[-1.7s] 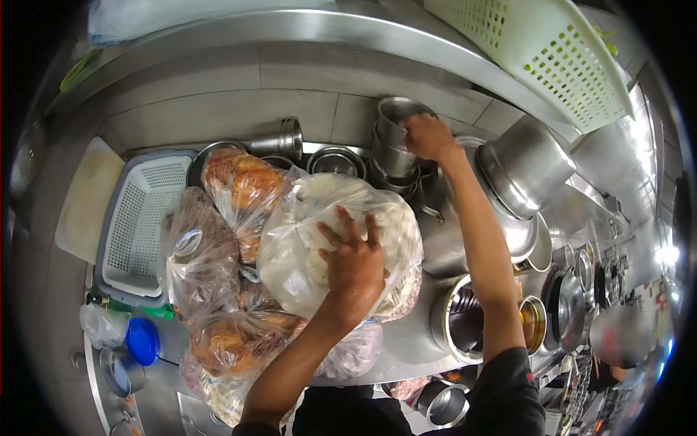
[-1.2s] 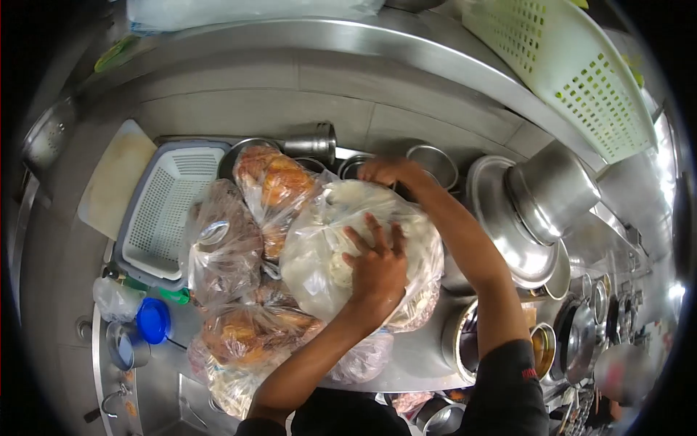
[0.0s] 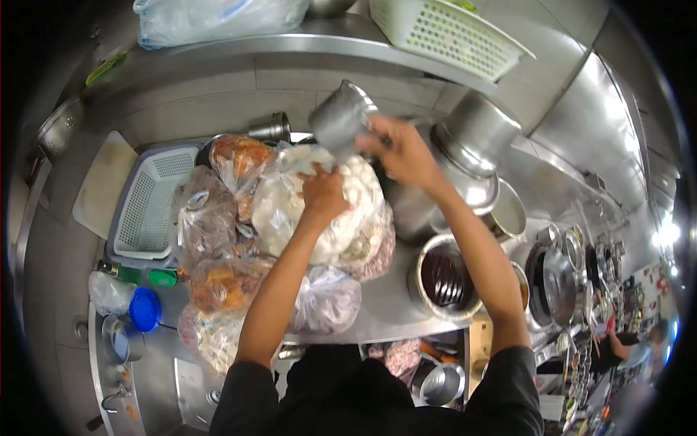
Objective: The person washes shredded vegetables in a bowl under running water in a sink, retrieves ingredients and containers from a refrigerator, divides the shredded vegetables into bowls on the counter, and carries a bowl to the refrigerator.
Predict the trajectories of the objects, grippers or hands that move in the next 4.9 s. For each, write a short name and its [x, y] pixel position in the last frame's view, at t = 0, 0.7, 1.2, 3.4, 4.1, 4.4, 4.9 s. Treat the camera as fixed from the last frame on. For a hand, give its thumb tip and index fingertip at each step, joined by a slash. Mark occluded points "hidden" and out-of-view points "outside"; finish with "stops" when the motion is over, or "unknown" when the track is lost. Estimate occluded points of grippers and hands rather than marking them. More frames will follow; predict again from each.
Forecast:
small empty steel pot: [342, 118] [473, 313] hidden hidden hidden outside outside
left hand: [349, 205]/[335, 164] [397, 249]/[404, 239] outside unknown
right hand: [364, 142]/[360, 137] [445, 327]/[449, 310] unknown

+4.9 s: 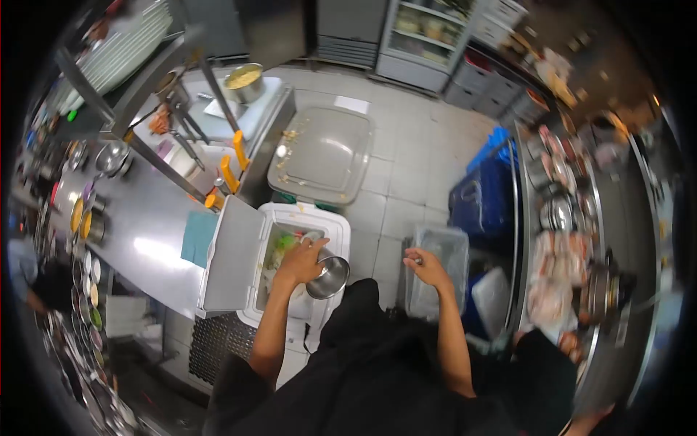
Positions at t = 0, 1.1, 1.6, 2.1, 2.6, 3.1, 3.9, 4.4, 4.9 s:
small empty steel pot: [327, 277] [404, 101] [367, 61] [282, 47] [230, 53] [163, 127] stops
steel pot of soaked shredded vegetables: hidden hidden hidden hidden [167, 90] [167, 90] [167, 91] [151, 82] [158, 87]
lower steel refrigerator door: [272, 31] [272, 31] [272, 31] [272, 31] [265, 3] [238, 1] hidden hidden hidden
left hand: [323, 263]/[325, 240] [400, 97]/[395, 91] [365, 58]/[355, 57] [278, 48]/[266, 53] [226, 57]/[220, 67] [162, 127]/[168, 140] [166, 93]/[170, 97] [152, 76]/[157, 83] [168, 83]/[161, 92]
right hand: [408, 260]/[409, 252] [449, 156]/[448, 161] [418, 87]/[417, 91] [347, 55]/[349, 54] [251, 7]/outside [200, 45]/[199, 43] [157, 83]/[159, 87] [143, 79]/[144, 79] [147, 78]/[147, 80]

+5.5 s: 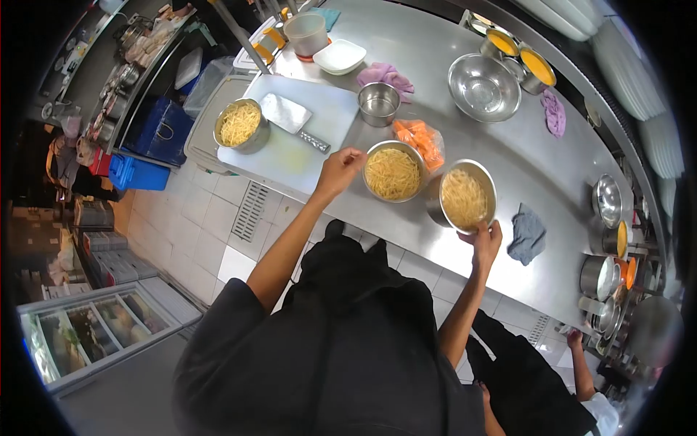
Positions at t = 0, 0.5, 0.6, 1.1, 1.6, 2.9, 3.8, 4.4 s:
steel pot of soaked shredded vegetables: [464, 196] [456, 210] [456, 209] [447, 204] [447, 204] [447, 204] hidden hidden
steel pot full of shredded vegetables: [393, 172] [393, 172] [395, 175] [399, 168] [235, 102] [270, 220] [350, 261] [359, 282]
steel pot full of shredded vegetables: [241, 124] [241, 124] [241, 124] [241, 124] [241, 124] [287, 191] [304, 306] hidden
lower steel refrigerator door: outside outside outside outside outside outside outside [190, 305]
left hand: [366, 155]/[367, 156] [387, 161]/[389, 152] [381, 152]/[378, 141] [353, 141]/[349, 136] [195, 113]/[190, 119] [251, 194]/[271, 196] [347, 249]/[342, 268] [374, 278]/[362, 285]
right hand: [482, 217]/[479, 218] [468, 231]/[471, 239] [467, 227]/[475, 235] [401, 176]/[407, 182] [240, 90]/[249, 92] [294, 224]/[303, 223] outside [257, 312]/[246, 316]

